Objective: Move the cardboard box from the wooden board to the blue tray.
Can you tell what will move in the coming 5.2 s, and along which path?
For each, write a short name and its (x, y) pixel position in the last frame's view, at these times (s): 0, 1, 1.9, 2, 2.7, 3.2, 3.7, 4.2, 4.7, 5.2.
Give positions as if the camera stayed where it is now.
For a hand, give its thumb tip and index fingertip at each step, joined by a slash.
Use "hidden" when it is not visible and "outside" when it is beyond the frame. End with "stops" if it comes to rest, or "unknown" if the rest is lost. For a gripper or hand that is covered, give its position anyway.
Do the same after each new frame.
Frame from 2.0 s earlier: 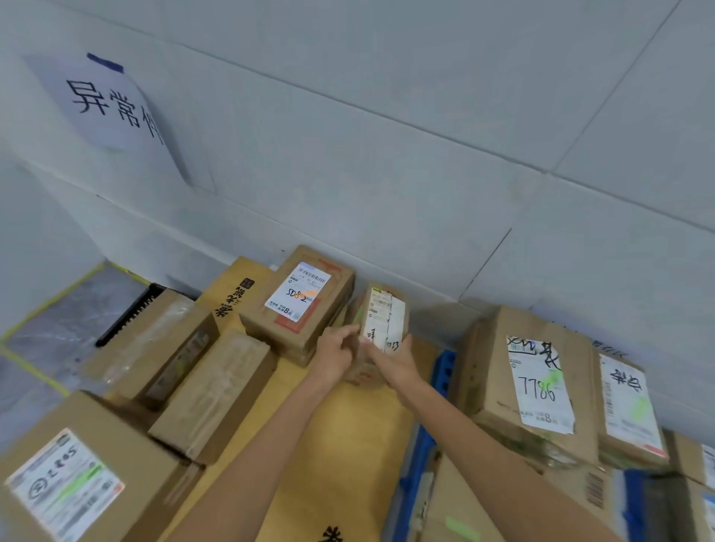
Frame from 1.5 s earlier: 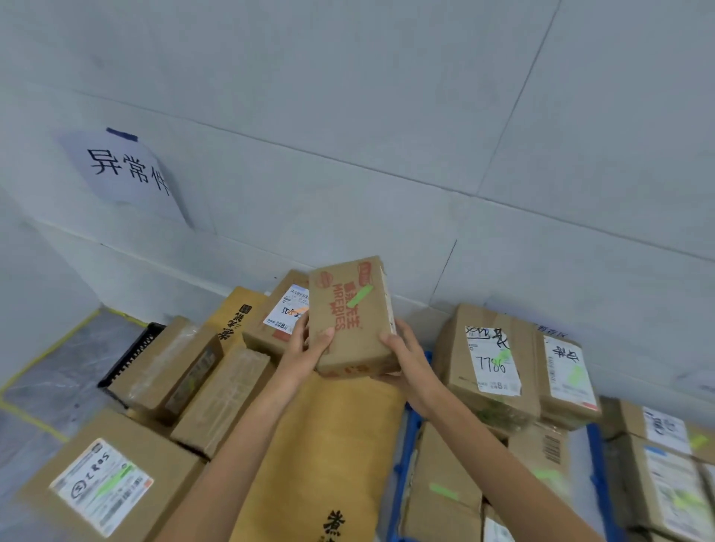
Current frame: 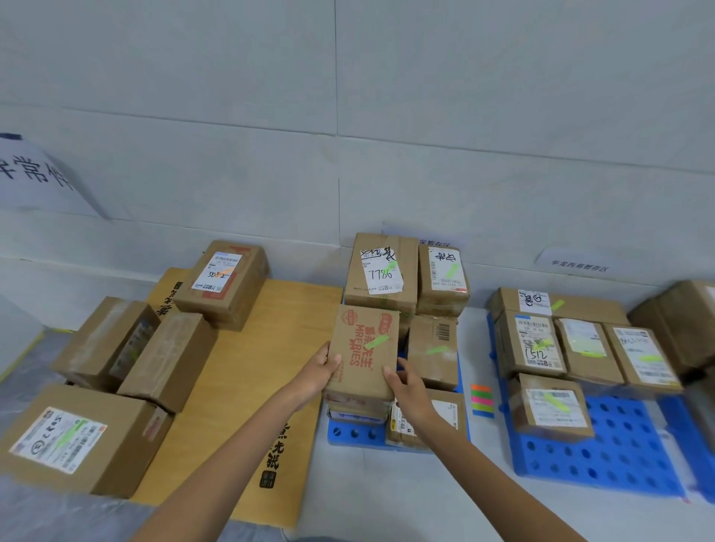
long cardboard box marked 5688: (170, 360) (170, 360) (190, 348) (195, 346) (200, 299) (215, 266) (404, 298) (662, 396) (673, 378) outside
left hand: (340, 354)/(345, 342) (156, 388)/(172, 382) (150, 353)/(168, 339) (157, 352)/(175, 338) (164, 290)/(194, 285) (206, 263)/(204, 227) (388, 302)/(403, 266) (637, 384)/(609, 337) (663, 373)/(596, 339) (648, 376)/(611, 342)
right hand: (385, 367)/(391, 357) (283, 370)/(267, 374) (161, 341)/(208, 330) (163, 346)/(223, 322) (217, 296)/(250, 280) (201, 286)/(257, 251) (410, 325)/(452, 299) (669, 419)/(693, 383) outside/(701, 410) outside

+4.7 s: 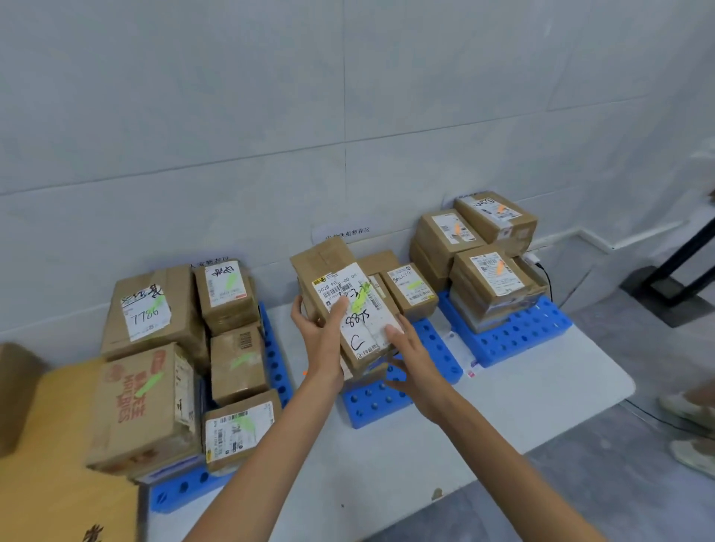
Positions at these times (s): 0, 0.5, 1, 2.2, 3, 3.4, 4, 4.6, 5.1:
long cardboard box marked 5688: (344, 304) (391, 319) (430, 333) (419, 329) stops
left hand: (346, 302)/(309, 295) (351, 307)/(333, 291) (420, 336)/(391, 312) (292, 355)/(281, 344) outside outside outside outside outside
right hand: (380, 329)/(390, 315) (435, 303)/(441, 291) (453, 322)/(452, 294) (351, 328)/(338, 321) outside outside outside outside outside

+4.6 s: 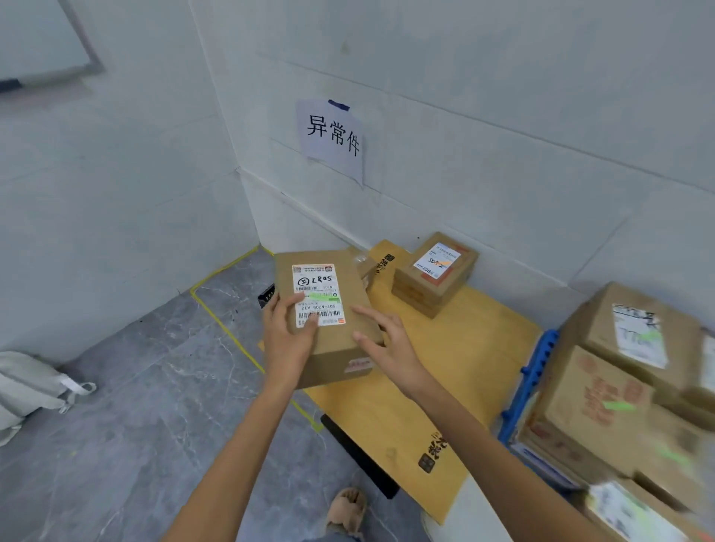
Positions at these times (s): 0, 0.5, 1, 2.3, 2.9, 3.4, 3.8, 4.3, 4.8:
large cardboard box marked 2805: (324, 315) (552, 307) outside (707, 466) outside stops
cardboard box with red marking and orange tag: (435, 273) (435, 273) (435, 273) (435, 273) (435, 273) (435, 273) (437, 276) (443, 286) (438, 308)
left hand: (314, 314)/(305, 295) (596, 339)/(603, 299) outside (705, 467)/outside (662, 393)/(674, 374) (449, 275)/(457, 263) (427, 253)/(426, 238) (439, 259)/(435, 239) (435, 282)/(425, 258)
right hand: (355, 333)/(354, 306) (682, 396)/(706, 359) outside outside outside (560, 301)/(551, 286) (459, 260)/(468, 251) (445, 265)/(463, 254) (443, 278)/(461, 270)

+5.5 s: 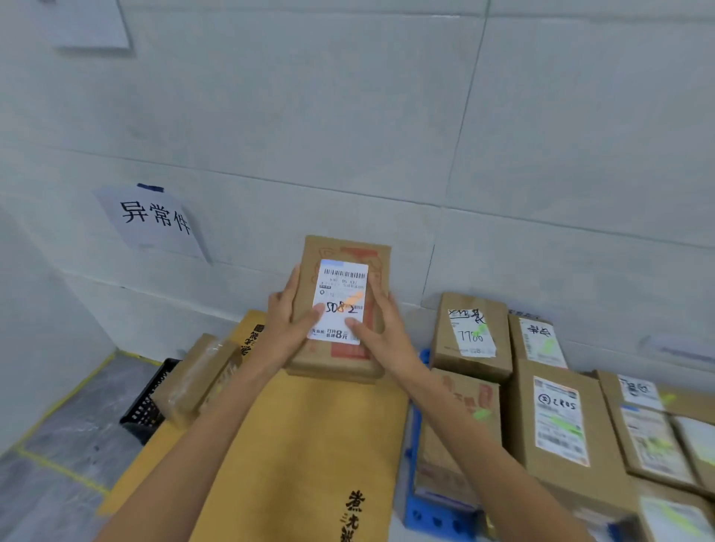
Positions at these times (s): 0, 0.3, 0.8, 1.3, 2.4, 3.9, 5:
cardboard box with red marking and orange tag: (340, 307) (465, 278) outside outside outside outside hidden
left hand: (321, 305)/(296, 267) (467, 299)/(444, 227) outside outside outside outside outside
right hand: (346, 318)/(370, 273) (487, 310)/(536, 243) outside outside outside outside outside

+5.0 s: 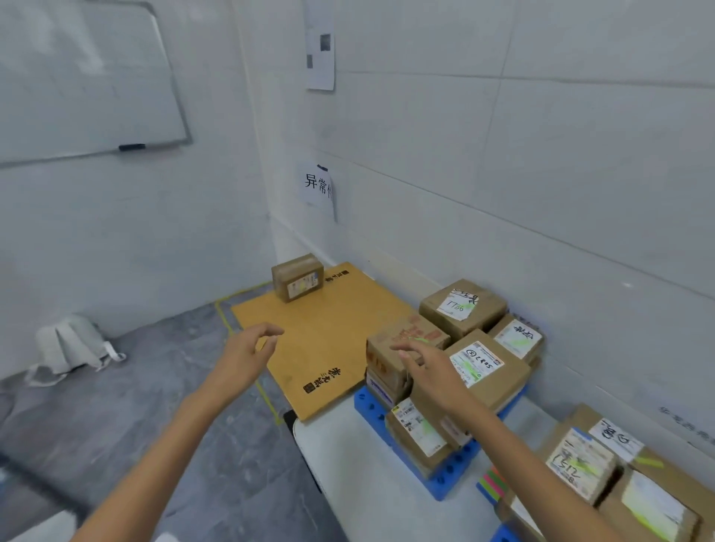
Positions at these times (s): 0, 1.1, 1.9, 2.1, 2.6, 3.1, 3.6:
small taped cardboard box with blue-topped label: (298, 277) (298, 255) (343, 231) (364, 219) (431, 267) (492, 340) (548, 397)
left hand: (275, 336)/(284, 333) (294, 263)/(291, 251) (336, 234)/(333, 229) (352, 222)/(354, 216) (418, 263)/(425, 257) (472, 333)/(481, 324) (544, 377)/(546, 365)
right hand: (398, 350)/(387, 345) (342, 263)/(338, 264) (367, 251)/(372, 249) (373, 232)/(389, 231) (432, 275)/(469, 279) (501, 361)/(535, 362) (568, 420)/(576, 425)

